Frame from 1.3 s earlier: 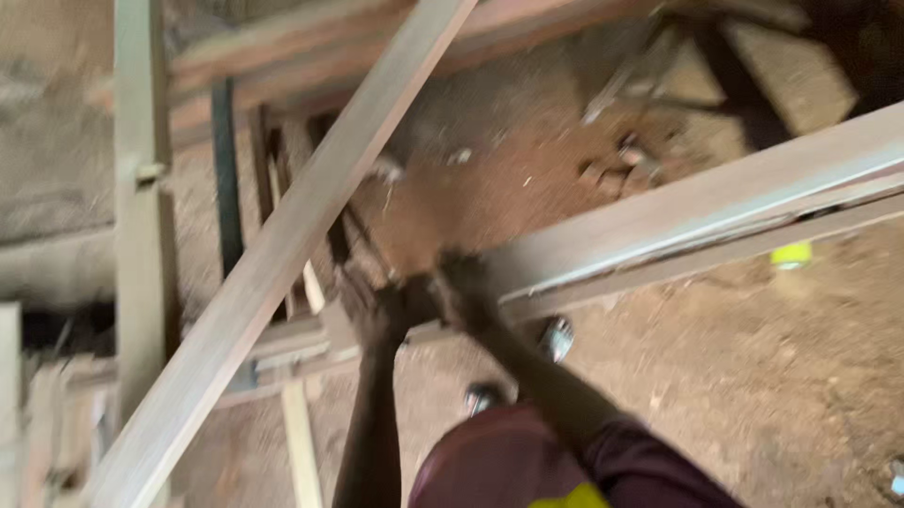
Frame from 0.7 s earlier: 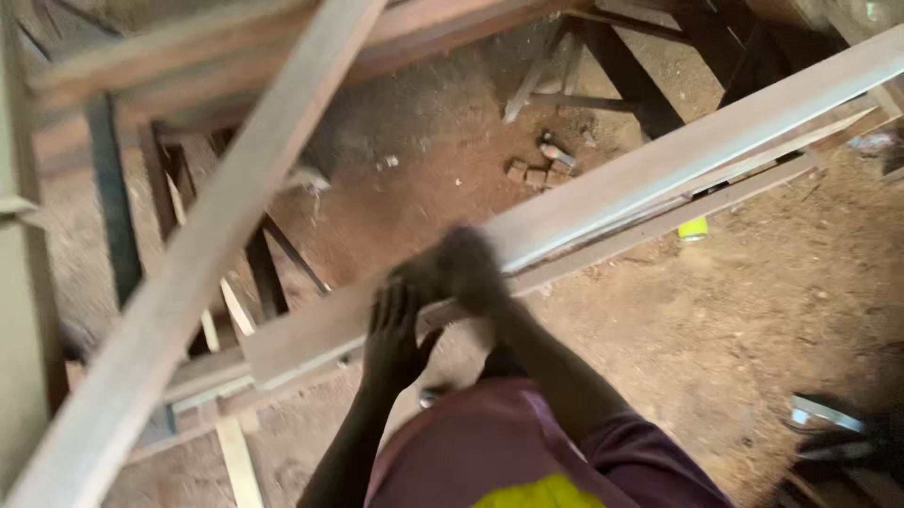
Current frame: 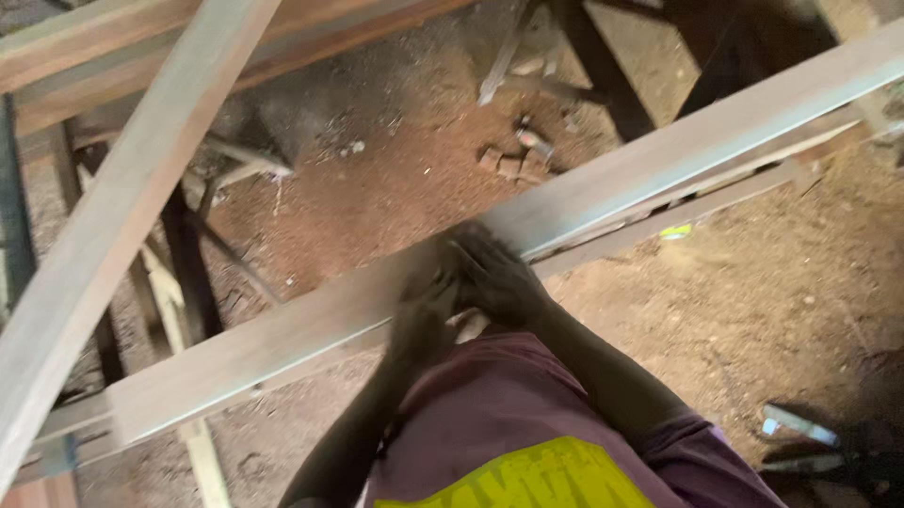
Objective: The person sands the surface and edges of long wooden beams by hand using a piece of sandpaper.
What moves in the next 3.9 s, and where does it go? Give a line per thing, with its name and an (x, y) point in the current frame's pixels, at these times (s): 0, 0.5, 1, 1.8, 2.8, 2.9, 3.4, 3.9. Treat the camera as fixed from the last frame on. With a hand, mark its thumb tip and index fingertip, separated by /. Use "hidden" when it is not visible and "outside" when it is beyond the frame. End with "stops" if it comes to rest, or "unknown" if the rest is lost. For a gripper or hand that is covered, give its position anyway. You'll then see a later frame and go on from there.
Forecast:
long pale wooden beam: (523, 226) (592, 186) (626, 179) (612, 157) (617, 148) (632, 136) (709, 88) (734, 78)
piece of sandpaper: (469, 247) (547, 210) (598, 185) (633, 128) (599, 145) (621, 133) (719, 77) (871, 1)
left hand: (475, 318)/(453, 272) (540, 254)/(520, 192) (529, 255)/(519, 196) (546, 215)/(517, 195) (570, 205)/(541, 141) (581, 201)/(545, 131) (707, 141)/(677, 71) (724, 122)/(712, 61)
right hand: (467, 281)/(473, 248) (559, 243)/(552, 209) (594, 200)/(589, 182) (605, 160)/(614, 116) (600, 155)/(603, 131) (621, 143)/(622, 117) (716, 92)/(709, 71) (860, 26)/(854, 9)

